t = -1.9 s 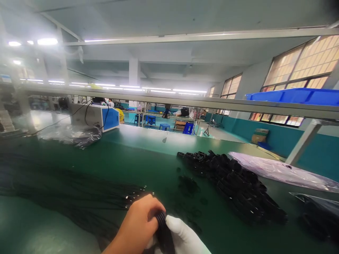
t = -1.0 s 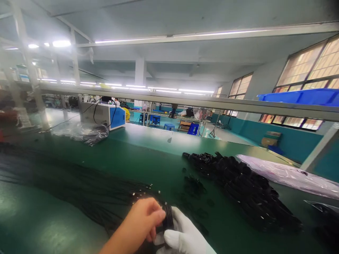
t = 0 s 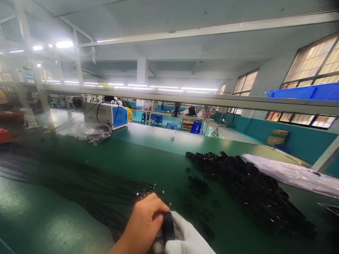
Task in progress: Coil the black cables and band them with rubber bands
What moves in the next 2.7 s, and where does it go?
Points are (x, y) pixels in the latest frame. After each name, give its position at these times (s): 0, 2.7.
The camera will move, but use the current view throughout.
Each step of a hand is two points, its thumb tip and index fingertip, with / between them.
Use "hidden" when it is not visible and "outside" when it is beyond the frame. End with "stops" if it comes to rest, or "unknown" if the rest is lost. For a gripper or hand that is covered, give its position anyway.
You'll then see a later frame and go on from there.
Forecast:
left hand: (158, 214)/(170, 214) (127, 168)/(135, 171)
right hand: outside/(159, 220) (182, 183)/(159, 198)

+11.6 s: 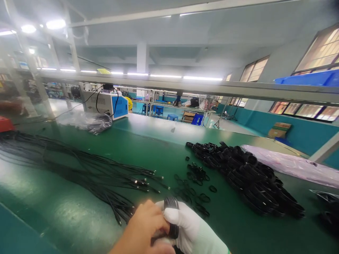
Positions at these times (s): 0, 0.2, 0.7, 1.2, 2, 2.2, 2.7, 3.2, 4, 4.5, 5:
black cable: (172, 217) (171, 215) (169, 220) (168, 224) (204, 199) (202, 200) (197, 205) (196, 210) (174, 219) (179, 216) (185, 213)
black rubber band: hidden hidden hidden hidden hidden hidden (176, 201) (170, 218) hidden hidden hidden
left hand: (166, 235)/(166, 234) (161, 234)/(162, 230) (157, 206)/(159, 205) (158, 216)/(161, 219) (171, 195)/(174, 197) (173, 192)/(173, 198) (175, 198)/(170, 205) (160, 232)/(169, 225) (171, 241)/(174, 217) (174, 216)/(172, 221) (176, 205)/(188, 199)
right hand: (166, 212)/(157, 212) (166, 209)/(158, 212) (167, 215)/(156, 218) (165, 247)/(157, 243) (197, 192)/(192, 187) (192, 194)/(190, 188) (195, 212)/(185, 201) (192, 203)/(182, 200) (162, 228)/(162, 199) unknown

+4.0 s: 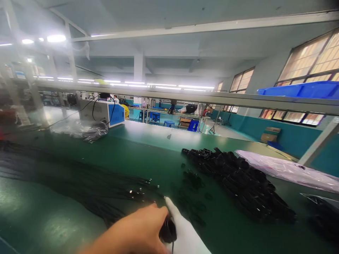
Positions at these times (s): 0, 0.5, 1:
black cable: (168, 230) (173, 227) (178, 223)
left hand: outside/(168, 228) (168, 227)/(165, 233) (169, 215)/(181, 208)

